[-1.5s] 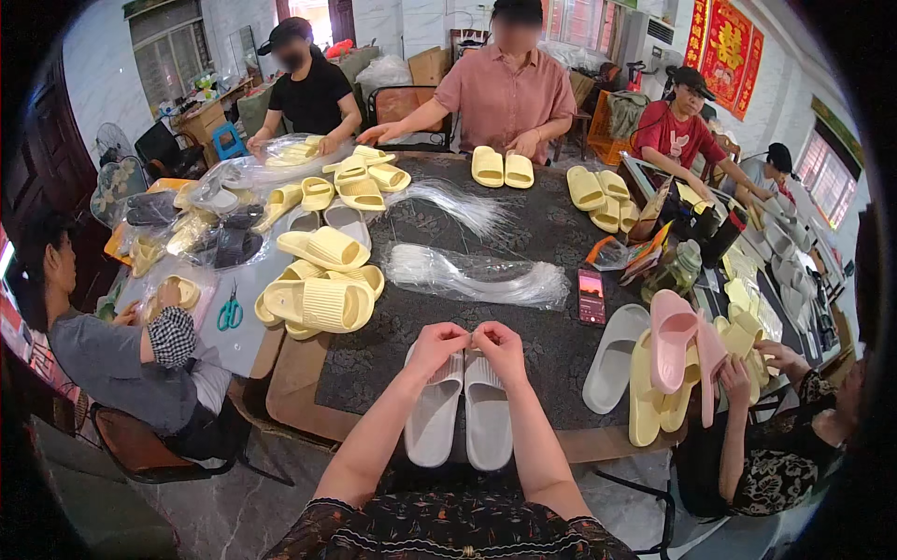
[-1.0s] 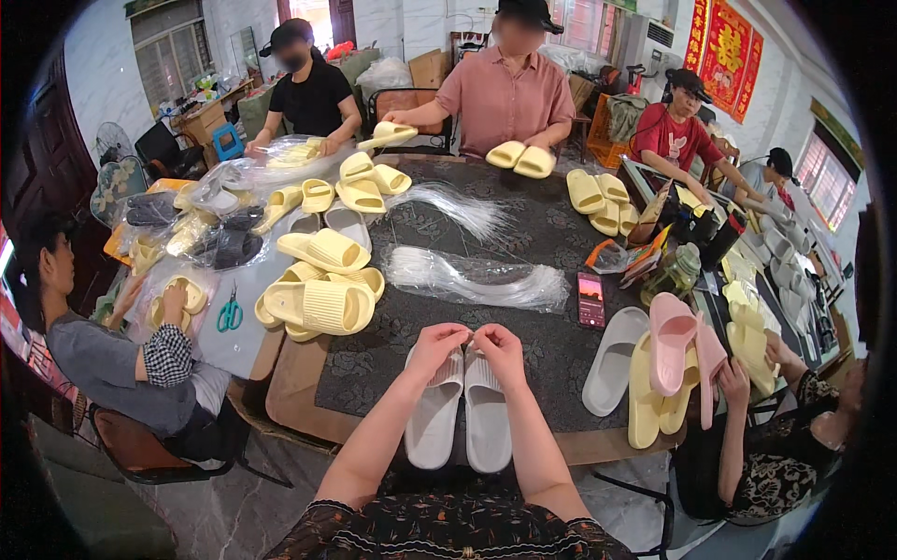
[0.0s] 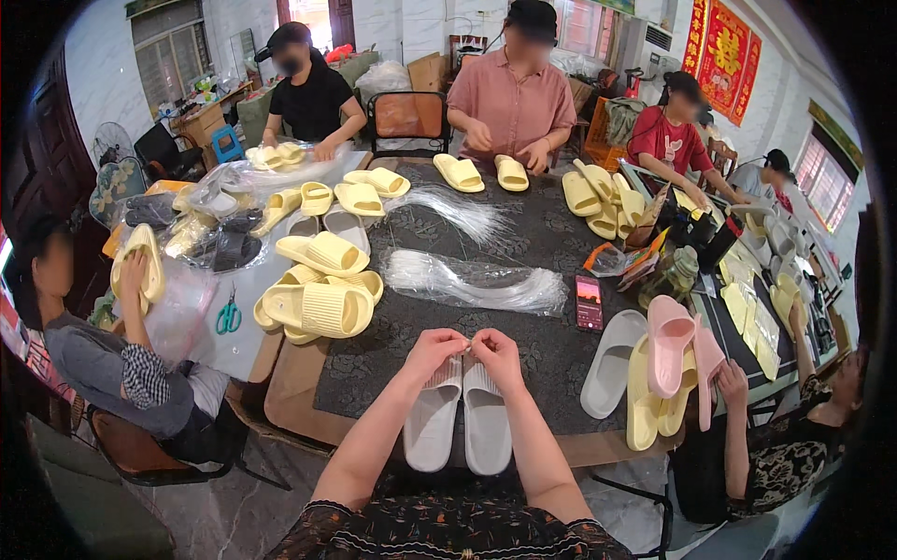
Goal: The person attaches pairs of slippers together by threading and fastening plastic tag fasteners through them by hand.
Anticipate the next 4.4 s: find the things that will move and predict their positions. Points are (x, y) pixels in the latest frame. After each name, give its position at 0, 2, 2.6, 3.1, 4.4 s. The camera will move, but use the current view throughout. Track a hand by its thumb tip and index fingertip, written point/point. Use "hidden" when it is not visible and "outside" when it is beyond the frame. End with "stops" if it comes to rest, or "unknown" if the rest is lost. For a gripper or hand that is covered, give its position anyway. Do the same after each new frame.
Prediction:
left hand: (464, 342)/(467, 345) (463, 340)/(466, 340) (463, 338)/(466, 340) (463, 340)/(466, 343) (403, 309)/(395, 289)
right hand: (475, 341)/(474, 344) (475, 339)/(474, 340) (474, 339)/(472, 342) (472, 342)/(471, 346) (499, 335)/(502, 329)

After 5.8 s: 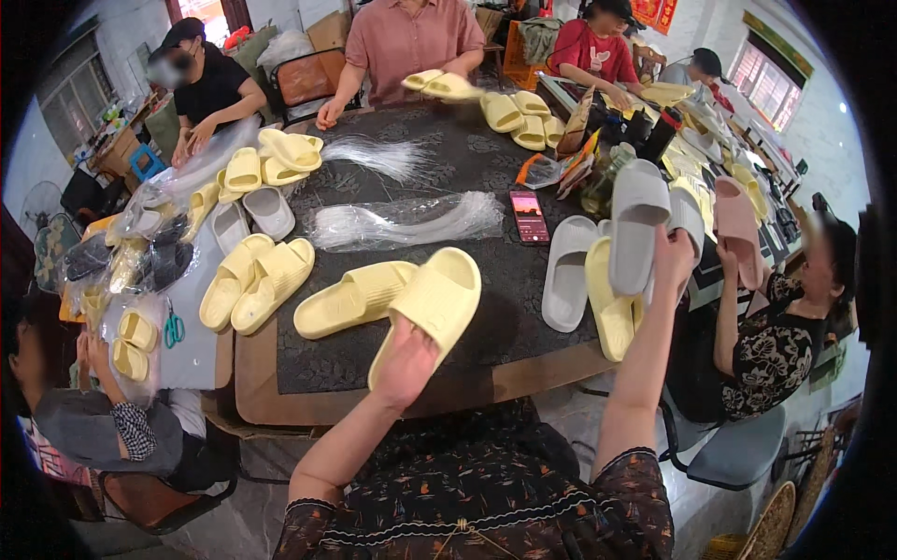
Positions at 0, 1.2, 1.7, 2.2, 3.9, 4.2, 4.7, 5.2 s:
gray slipper: (638, 224) (611, 232) stops
gray slipper: (685, 224) (670, 264) stops
yellow slipper: (353, 297) (382, 328) stops
left hand: (408, 323)/(419, 297) (369, 354)/(341, 329) (344, 471)/(342, 470) (356, 455)/(363, 454) (387, 423)/(375, 426) (368, 443)/(354, 443) (373, 325)/(366, 309) (345, 311)/(354, 304)
right hand: (659, 225)/(669, 238) (479, 334)/(477, 303) (560, 419)/(560, 428) (533, 403)/(533, 414) (526, 395)/(528, 393) (538, 398)/(540, 391) (544, 387)/(537, 380) (493, 322)/(491, 320)

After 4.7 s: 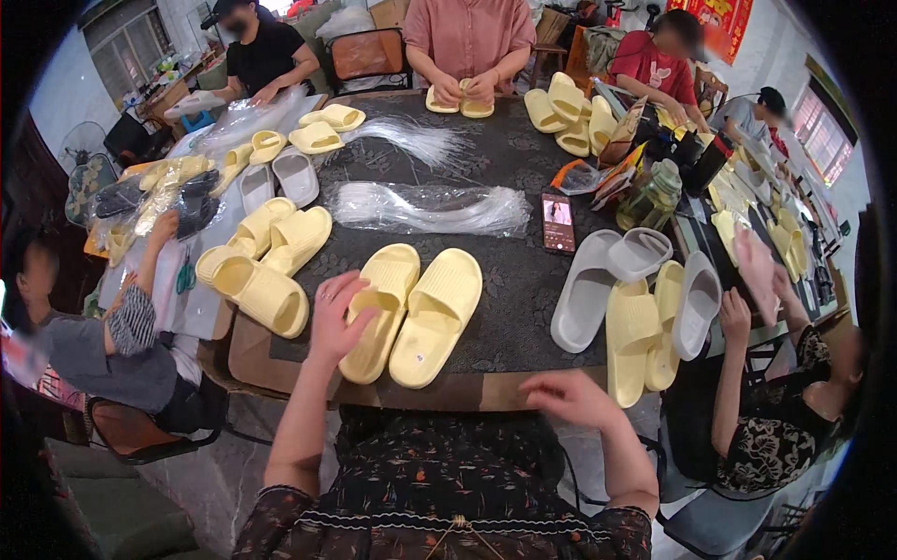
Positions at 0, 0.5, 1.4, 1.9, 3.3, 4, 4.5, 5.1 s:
yellow slipper: (380, 311) (381, 315) (381, 315) (388, 315) (394, 314) (391, 315) (416, 315) (409, 315)
yellow slipper with sticker: (437, 316) (437, 316) (437, 316) (437, 316) (437, 316) (440, 317) (466, 293) (466, 293)
clear plastic tag fastener: hidden hidden hidden (525, 213) (718, 285) (448, 333) (430, 318) (414, 331)
left hand: (369, 307)/(366, 290) (348, 288)/(360, 282) (351, 291)/(359, 283) (356, 291)/(363, 284) (406, 228)/(402, 210) (396, 300)/(401, 269) (413, 297)/(404, 269) (397, 309)/(395, 305)
right hand: (532, 407)/(528, 398) (496, 327)/(495, 325) (520, 228)/(519, 227) (527, 209)/(529, 209) (733, 287)/(732, 271) (457, 348)/(460, 324) (450, 320)/(437, 322) (439, 363)/(435, 376)

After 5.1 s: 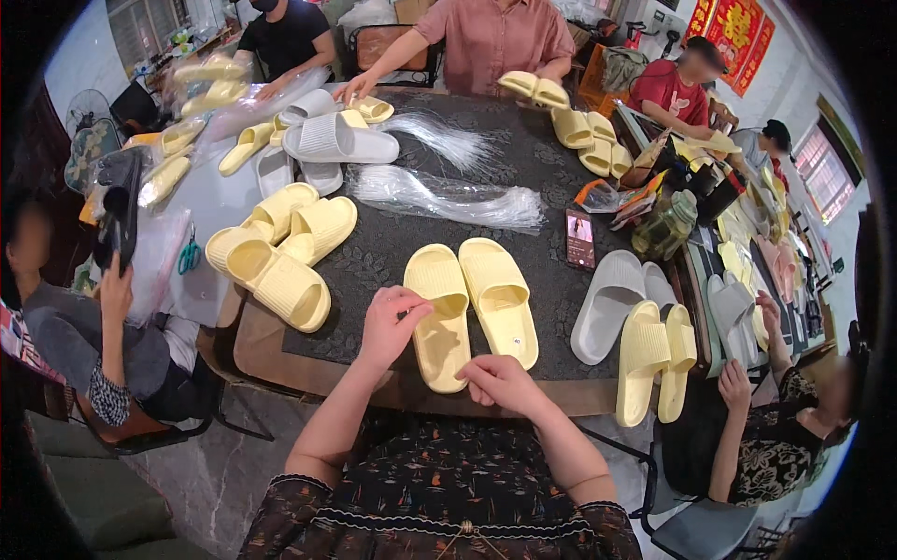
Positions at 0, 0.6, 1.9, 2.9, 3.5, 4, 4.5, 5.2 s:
yellow slipper: (439, 316) (438, 312) (442, 318) (433, 334) stops
yellow slipper with sticker: (499, 301) (499, 301) (499, 301) (496, 325) (493, 326) (493, 328) (495, 329) (487, 337)
clear plastic tag fastener: (443, 333) (428, 289) (536, 283) (484, 300) (482, 303) (483, 297) (478, 280) (460, 253)
left hand: (428, 309)/(425, 305) (422, 258)/(411, 265) (459, 233)/(459, 231) (490, 277)/(488, 280) (495, 284)/(495, 286) (488, 278)/(488, 276) (477, 261)/(477, 259) (451, 236)/(456, 234)
right hand: (467, 367)/(460, 379) (442, 308)/(433, 319) (537, 296)/(534, 302) (486, 312)/(488, 301) (482, 312)/(482, 306) (480, 314)/(482, 310) (482, 327)/(480, 324) (466, 264)/(469, 262)

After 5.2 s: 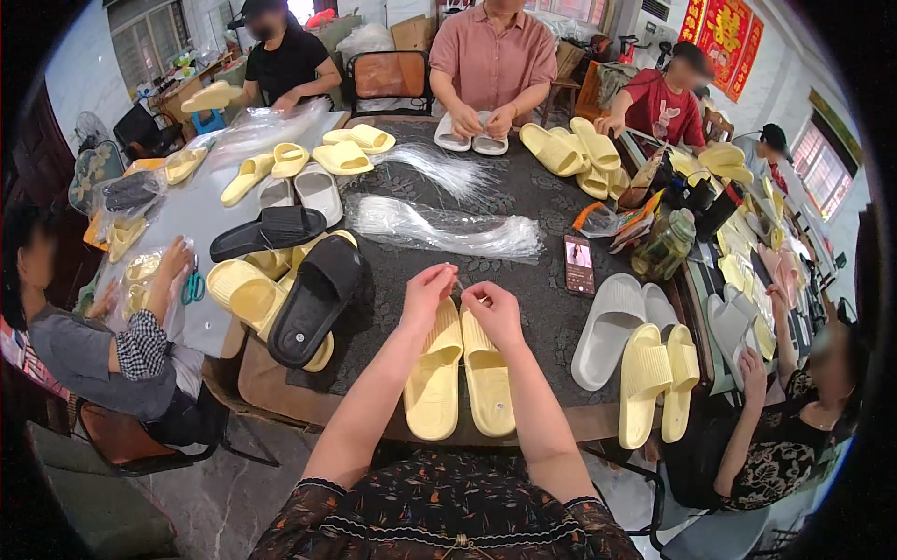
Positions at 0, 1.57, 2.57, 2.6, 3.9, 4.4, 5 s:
left hand: (450, 269)/(455, 266) (462, 280)/(469, 278) (467, 285)/(471, 285) stops

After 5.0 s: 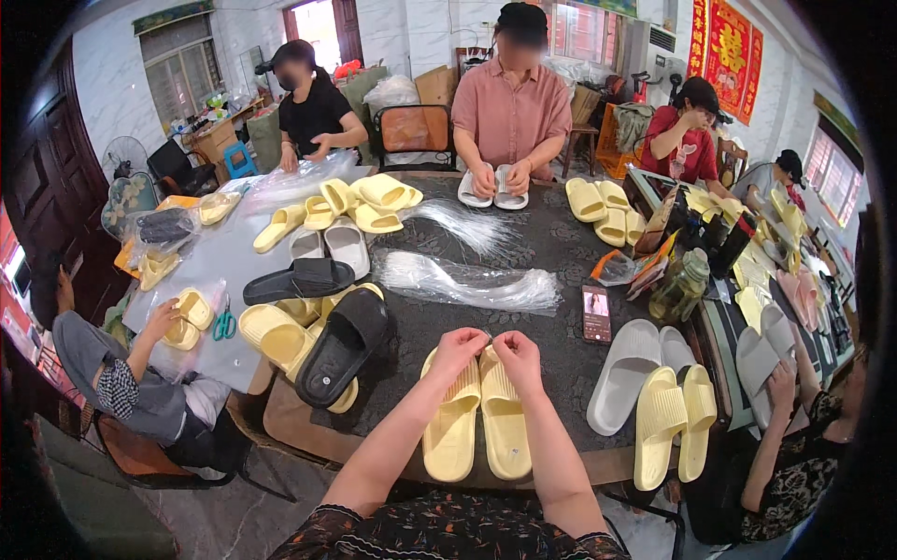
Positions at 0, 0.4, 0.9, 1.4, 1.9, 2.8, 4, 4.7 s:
left hand: (486, 337)/(489, 338) (486, 340)/(489, 343) (488, 343)/(491, 347) (482, 333)/(485, 337) (479, 331)/(481, 336) (479, 327)/(483, 332) (488, 338)/(491, 342) (481, 324)/(482, 321)
right hand: (497, 340)/(496, 344) (496, 343)/(495, 346) (496, 344)/(494, 347) (544, 347)/(542, 324) outside (497, 330)/(504, 319) (497, 342)/(497, 343) (509, 333)/(511, 331)

